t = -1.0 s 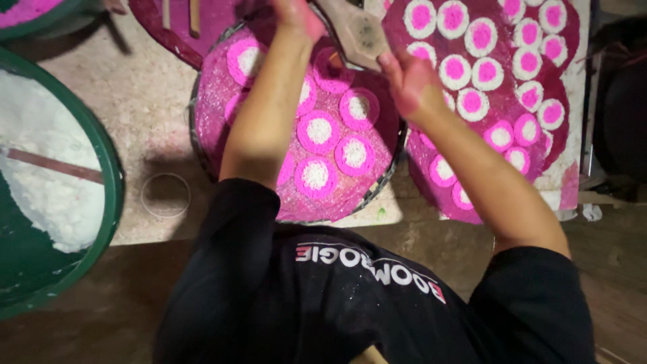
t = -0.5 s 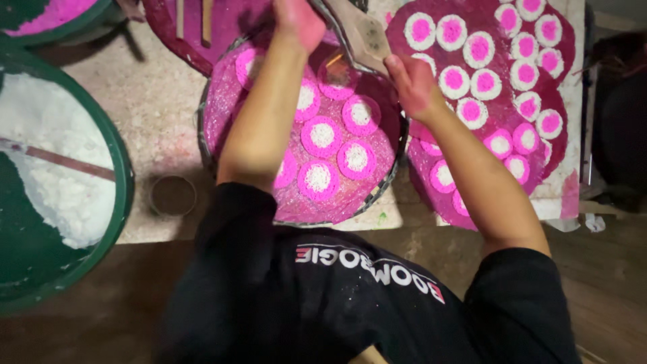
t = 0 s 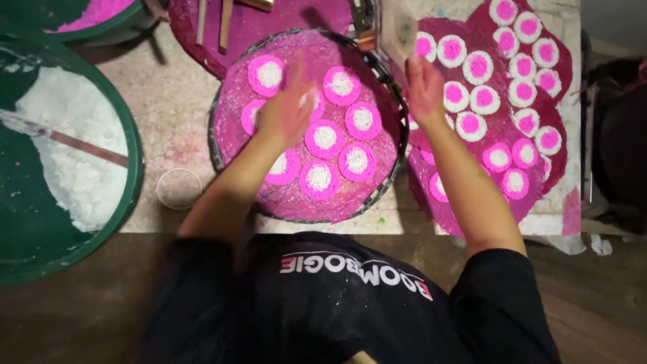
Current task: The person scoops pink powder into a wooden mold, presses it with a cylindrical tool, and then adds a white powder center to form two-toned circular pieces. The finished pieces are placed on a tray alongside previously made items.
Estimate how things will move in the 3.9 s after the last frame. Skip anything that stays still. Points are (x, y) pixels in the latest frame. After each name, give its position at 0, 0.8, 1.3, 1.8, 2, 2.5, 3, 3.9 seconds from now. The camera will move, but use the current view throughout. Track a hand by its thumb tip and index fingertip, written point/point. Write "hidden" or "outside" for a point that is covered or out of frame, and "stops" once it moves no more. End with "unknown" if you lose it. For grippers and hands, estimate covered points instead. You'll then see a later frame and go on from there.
wooden paddle-shaped mold: (394, 33) (315, 2) hidden hidden hidden (311, 23) stops
pink mesh liner with nine white-centered pink cakes: (311, 127) (311, 127) (311, 127) (324, 159) (327, 160) (331, 164) (331, 167) (462, 125)
left hand: (311, 90)/(293, 57) (230, 193)/(229, 182) (251, 168)/(237, 150) (253, 167)/(247, 169) (262, 171)/(256, 167) (266, 179)/(267, 158) (270, 179)/(270, 155) (410, 97)/(423, 66)
right hand: (411, 59)/(404, 74) (330, 30)/(334, 8) (428, 168)/(430, 160) (409, 168)/(415, 166) (410, 156)/(413, 147) (414, 154)/(416, 150) (411, 164)/(418, 159) (570, 123)/(572, 124)

